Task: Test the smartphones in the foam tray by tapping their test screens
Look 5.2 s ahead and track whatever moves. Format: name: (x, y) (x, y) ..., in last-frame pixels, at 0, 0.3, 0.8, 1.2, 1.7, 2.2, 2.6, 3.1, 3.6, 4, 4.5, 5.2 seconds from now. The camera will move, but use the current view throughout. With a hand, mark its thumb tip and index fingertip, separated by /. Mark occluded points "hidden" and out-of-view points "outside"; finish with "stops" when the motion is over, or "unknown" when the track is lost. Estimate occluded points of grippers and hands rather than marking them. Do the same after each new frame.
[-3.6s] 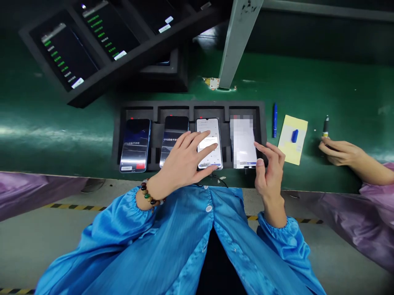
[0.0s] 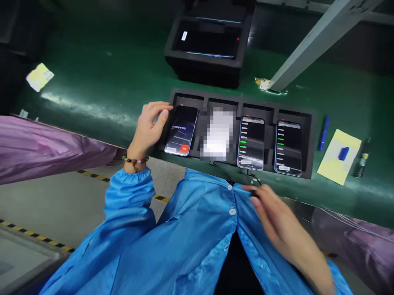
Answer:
blue pen: (324, 133) (324, 133) (324, 133) (324, 133) (324, 133) (324, 133) (324, 133) (324, 133) (324, 133) (324, 133) (336, 135) (332, 191)
short black USB adapter cable: (251, 188) (180, 171) (177, 161) stops
left hand: (169, 112)/(174, 110) (182, 103)/(187, 104) (182, 104)/(187, 110) (181, 104)/(187, 109) (163, 130)/(174, 129) (167, 144)/(176, 141) (180, 141)/(188, 136) (181, 136)/(189, 132) (178, 129)/(184, 125) (148, 119)/(148, 113) (150, 112)/(152, 110) (151, 108)/(153, 109)
right hand: (250, 199)/(242, 192) (180, 177)/(189, 178) (176, 166)/(184, 170) (177, 166)/(185, 167) (227, 170)/(219, 158) (246, 162)/(238, 152) (233, 151)/(225, 142) (233, 160)/(221, 153) (238, 157)/(227, 149) (362, 153)/(359, 151) (350, 123)/(339, 119) (305, 164)/(314, 182)

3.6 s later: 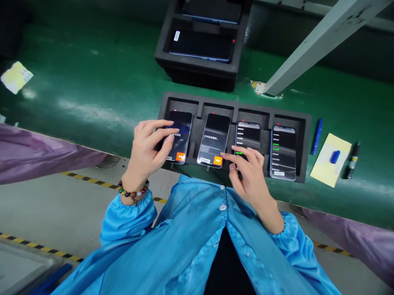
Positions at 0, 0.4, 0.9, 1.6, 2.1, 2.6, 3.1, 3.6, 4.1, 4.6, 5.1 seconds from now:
blue pen: (317, 137) (317, 137) (332, 139) (328, 196) (326, 194) (332, 198) (282, 189) (285, 190) (242, 177) (238, 177) (210, 173)
left hand: (173, 138)/(179, 133) (141, 126)/(141, 118) (143, 117)/(146, 114) (144, 113)/(146, 113) (145, 113)/(146, 113) (142, 114)/(145, 113) (142, 113)/(147, 115) (142, 113)/(148, 115) (144, 114)/(151, 117) (144, 115)/(153, 118) (181, 99)/(181, 109)
right hand: (235, 164)/(224, 156) (355, 157)/(352, 155) (345, 128)/(334, 124) (301, 170)/(309, 187) (301, 169)/(306, 186) (304, 170)/(309, 187) (263, 167)/(274, 184) (263, 167)/(273, 184) (221, 159)/(232, 174) (218, 159)/(229, 173) (187, 158)/(198, 165)

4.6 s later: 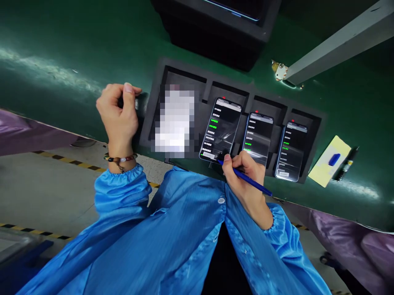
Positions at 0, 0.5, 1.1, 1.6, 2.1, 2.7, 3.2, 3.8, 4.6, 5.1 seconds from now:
blue pen: (245, 178) (214, 175) (192, 172) (199, 173) (224, 193) (188, 190) (198, 181) (181, 183) (189, 166) (195, 165)
left hand: (127, 88)/(141, 94) (184, 71)/(181, 87) (185, 64)/(181, 89) (183, 64)/(182, 89) (199, 76)/(175, 89) (194, 74)/(170, 89) (190, 71)/(161, 84) (186, 72)/(165, 87) stops
right hand: (225, 157)/(236, 174) (190, 155)/(202, 164) (173, 155)/(187, 167) (183, 151)/(192, 164) (200, 164)/(212, 171) (180, 166)/(186, 179) (184, 153)/(191, 170) (173, 170)/(175, 157) (180, 154)/(180, 148) (182, 156)/(187, 150)

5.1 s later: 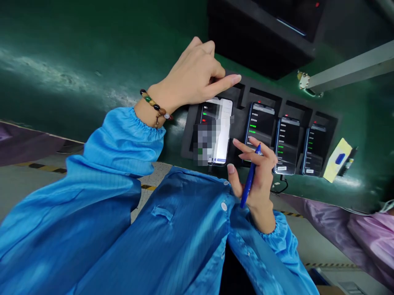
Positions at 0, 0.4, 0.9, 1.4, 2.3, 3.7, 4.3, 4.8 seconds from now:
blue pen: (251, 175) (286, 193) (293, 199) (293, 191) (290, 187) outside (339, 178) (358, 187)
short black USB adapter cable: hidden (213, 173) (211, 170) (212, 179) (239, 167) (349, 150) (345, 132) (345, 132)
short black USB adapter cable: hidden (250, 174) (250, 174) (250, 174) (247, 171) (348, 158) (349, 133) (349, 133)
short black USB adapter cable: (283, 184) (279, 182) (276, 179) (279, 175) (271, 165) (356, 134) stops
left hand: (237, 79)/(206, 93) (209, 70)/(202, 76) (221, 176)/(213, 170) (216, 158)/(212, 164) (272, 168)/(252, 171) (383, 133)/(387, 139) (310, 172)/(348, 134) (301, 170)/(311, 150)
right hand: (230, 166)/(240, 161) (267, 176)/(277, 177) (273, 182)/(289, 188) (284, 174)/(292, 182) (291, 170)/(290, 183) outside (313, 171)/(335, 167) (351, 160)/(344, 163)

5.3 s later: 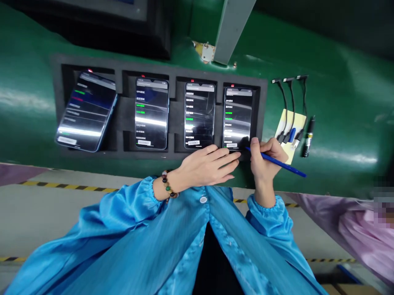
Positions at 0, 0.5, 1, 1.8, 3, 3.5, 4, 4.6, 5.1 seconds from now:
black foam tray of phones: (166, 111) (166, 111) (166, 111) (166, 111) (178, 111) (170, 109) (163, 113) (150, 121) (156, 123)
blue pen: (276, 161) (273, 161) (269, 162) (218, 162) (149, 161) (140, 158) (114, 168) (87, 185) (79, 186)
smartphone with test screen: (87, 111) (87, 111) (87, 111) (87, 111) (87, 111) (87, 111) (97, 124) (109, 139) (108, 138)
left hand: (233, 176)/(240, 168) (234, 179)/(240, 169) (234, 178)/(239, 171) (188, 163)/(184, 154) (12, 112)/(57, 117) (18, 115)/(65, 136) unknown
right hand: (255, 138)/(262, 156) (253, 141)/(263, 157) (253, 141)/(260, 158) (211, 143)/(221, 159) (160, 144)/(174, 159) (158, 142)/(169, 159) (136, 152)/(153, 164) (122, 165)/(133, 181) (116, 165)/(133, 182)

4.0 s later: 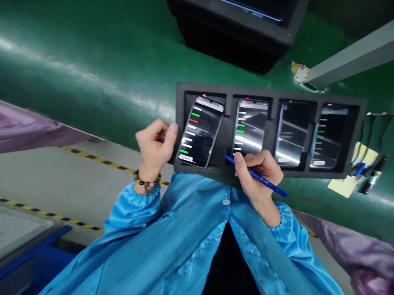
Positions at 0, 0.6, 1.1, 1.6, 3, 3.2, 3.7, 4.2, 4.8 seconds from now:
black foam tray of phones: (256, 123) (261, 133) (266, 135) (266, 137) (274, 133) stops
blue pen: (257, 176) (221, 184) (225, 185) hidden (385, 149) stops
smartphone with test screen: (194, 121) (202, 136) (202, 136) (205, 136) (207, 111) stops
right hand: (236, 156)/(248, 171) (214, 164)/(227, 182) (215, 164)/(228, 183) unknown

